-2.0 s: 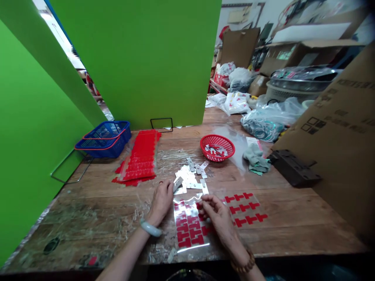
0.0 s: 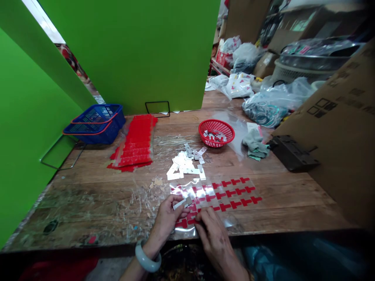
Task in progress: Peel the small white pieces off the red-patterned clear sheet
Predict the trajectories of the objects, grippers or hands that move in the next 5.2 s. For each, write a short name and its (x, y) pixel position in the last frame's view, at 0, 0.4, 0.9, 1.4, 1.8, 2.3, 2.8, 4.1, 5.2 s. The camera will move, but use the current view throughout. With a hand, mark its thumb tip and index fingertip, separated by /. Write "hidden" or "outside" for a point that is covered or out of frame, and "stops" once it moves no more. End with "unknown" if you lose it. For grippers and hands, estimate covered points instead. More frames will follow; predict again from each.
small silvery-white notched plate: (183, 203) (182, 203) (182, 204) (185, 206) (187, 212) stops
left hand: (188, 203)/(184, 201) (188, 203)/(184, 201) (188, 203)/(184, 201) (187, 210)/(186, 202) (190, 214)/(190, 206) (192, 214)/(192, 206) (193, 214)/(193, 206) (195, 210)/(192, 205) (195, 212)/(191, 206)
right hand: (201, 224)/(196, 225) (202, 222)/(197, 217) (201, 228)/(200, 233) (204, 215)/(207, 219) (201, 213)/(203, 217) (201, 214)/(202, 218) (201, 213)/(202, 217) (199, 213)/(199, 217) (201, 209)/(200, 213)

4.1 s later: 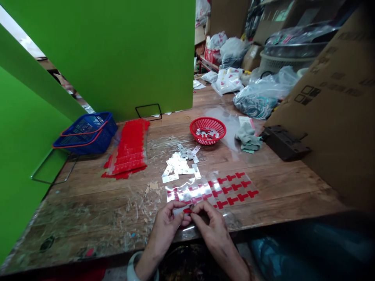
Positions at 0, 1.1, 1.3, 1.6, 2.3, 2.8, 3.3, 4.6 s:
small silvery-white notched plate: (183, 211) (184, 211) (184, 212) (184, 213) (185, 214) (182, 216) (183, 223) hidden
small silvery-white notched plate: (171, 178) (171, 178) (171, 178) (171, 178) (171, 178) (171, 178) (171, 178) (179, 188)
red cross-shaped sticker: (188, 211) (189, 211) (189, 211) (190, 211) (191, 210) (189, 214) (190, 223) hidden
left hand: (189, 211)/(186, 206) (190, 212)/(186, 207) (190, 213)/(187, 207) (190, 209)/(187, 209) (188, 211)/(184, 210) (187, 212)/(184, 210) (185, 219)/(187, 217) (170, 195)/(177, 196)
right hand: (194, 214)/(194, 217) (196, 209)/(195, 213) (197, 209)/(196, 212) (196, 210)/(195, 213) (198, 202)/(194, 204) (192, 202)/(191, 213) (188, 214)/(191, 221) (186, 188)/(186, 190)

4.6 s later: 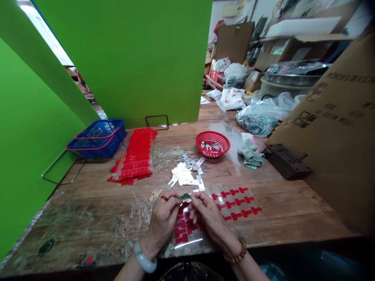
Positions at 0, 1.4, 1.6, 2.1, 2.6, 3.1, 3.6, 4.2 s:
small silvery-white notched plate: (184, 198) (171, 203) (178, 206) (182, 211) (182, 212) (182, 212) (181, 211) (184, 214)
left hand: (176, 204)/(183, 205) (176, 202)/(173, 202) (181, 204)/(180, 202) (186, 208)/(183, 207) (186, 208)/(182, 206) (187, 207)/(183, 206) (187, 207)/(183, 206) (185, 210)/(186, 208)
right hand: (193, 198)/(192, 201) (201, 212)/(198, 214) (201, 218)/(197, 220) (200, 221)/(195, 225) (200, 223)/(193, 222) (200, 223)/(194, 215) (200, 227)/(196, 229) (202, 218)/(207, 221)

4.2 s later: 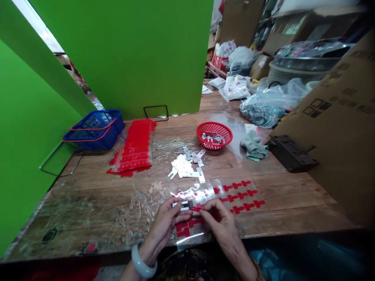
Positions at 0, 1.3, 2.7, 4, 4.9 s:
small silvery-white notched plate: (184, 205) (188, 210) (186, 210) (186, 211) (192, 183)
red cross-shaped sticker: (196, 209) (192, 211) (192, 209) (191, 213) (197, 183)
left hand: (184, 202)/(185, 200) (190, 205)/(192, 206) (191, 208)/(189, 204) (191, 209)/(189, 206) (177, 188)/(178, 187)
right hand: (202, 210)/(206, 213) (199, 213)/(200, 217) (198, 208)/(197, 212) (197, 201)/(198, 215) (198, 179)/(202, 183)

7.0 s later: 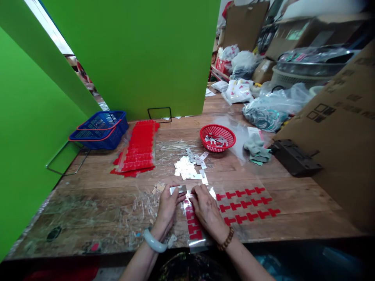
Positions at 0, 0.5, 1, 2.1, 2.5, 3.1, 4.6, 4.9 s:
small silvery-white notched plate: (178, 190) (178, 189) (179, 191) (185, 207) (185, 206) (185, 207) (182, 207) (182, 208)
left hand: (181, 187)/(179, 186) (182, 186)/(179, 186) (182, 186)/(180, 186) (184, 201)/(189, 200) (184, 201)/(189, 200) (185, 201)/(190, 201) (189, 206)/(186, 201) (189, 207)/(186, 202)
right hand: (197, 198)/(193, 198) (196, 201)/(193, 204) (192, 208)/(193, 211) (197, 211)/(198, 215) (197, 209)/(198, 214) (197, 210)/(197, 214) (195, 206)/(195, 208) (195, 205)/(194, 209)

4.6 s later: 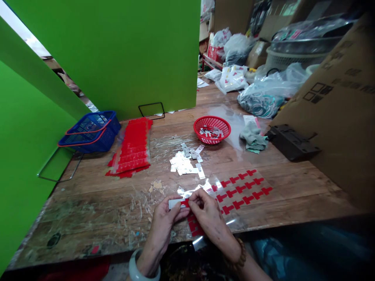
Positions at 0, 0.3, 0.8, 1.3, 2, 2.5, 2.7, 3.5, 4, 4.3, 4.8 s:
clear sheet with red stickers: (224, 201) (224, 201) (224, 201) (224, 201) (224, 201) (220, 202) (219, 201) (217, 204) (213, 208) (212, 207) (209, 208)
small silvery-white notched plate: (178, 204) (178, 205) (178, 205) (178, 208) (195, 180) hidden hidden hidden hidden hidden hidden
small silvery-white notched plate: (200, 171) (200, 171) (200, 171) (200, 171) (200, 171) (200, 171) (200, 171) (200, 171) (194, 169) (190, 168) (186, 167)
red cross-shaped sticker: (185, 204) (185, 204) (184, 205) (186, 208) (202, 181) hidden hidden hidden hidden hidden hidden
left hand: (184, 202)/(182, 197) (185, 203)/(182, 198) (183, 202)/(182, 199) (183, 205)/(183, 201) (176, 214)/(176, 201) (193, 218)/(200, 205) (189, 213)/(196, 199) (180, 218)/(187, 203) (178, 222)/(186, 206) (178, 224)/(185, 207) (178, 221)/(183, 205)
right hand: (191, 201)/(191, 203) (191, 201)/(191, 204) (190, 201)/(191, 204) (195, 198)/(194, 196) (201, 177)/(206, 181) (222, 175)/(219, 169) (232, 197)/(228, 185) (223, 207)/(222, 194) (195, 174)/(191, 172) (186, 169)/(188, 167) (192, 169)/(191, 171)

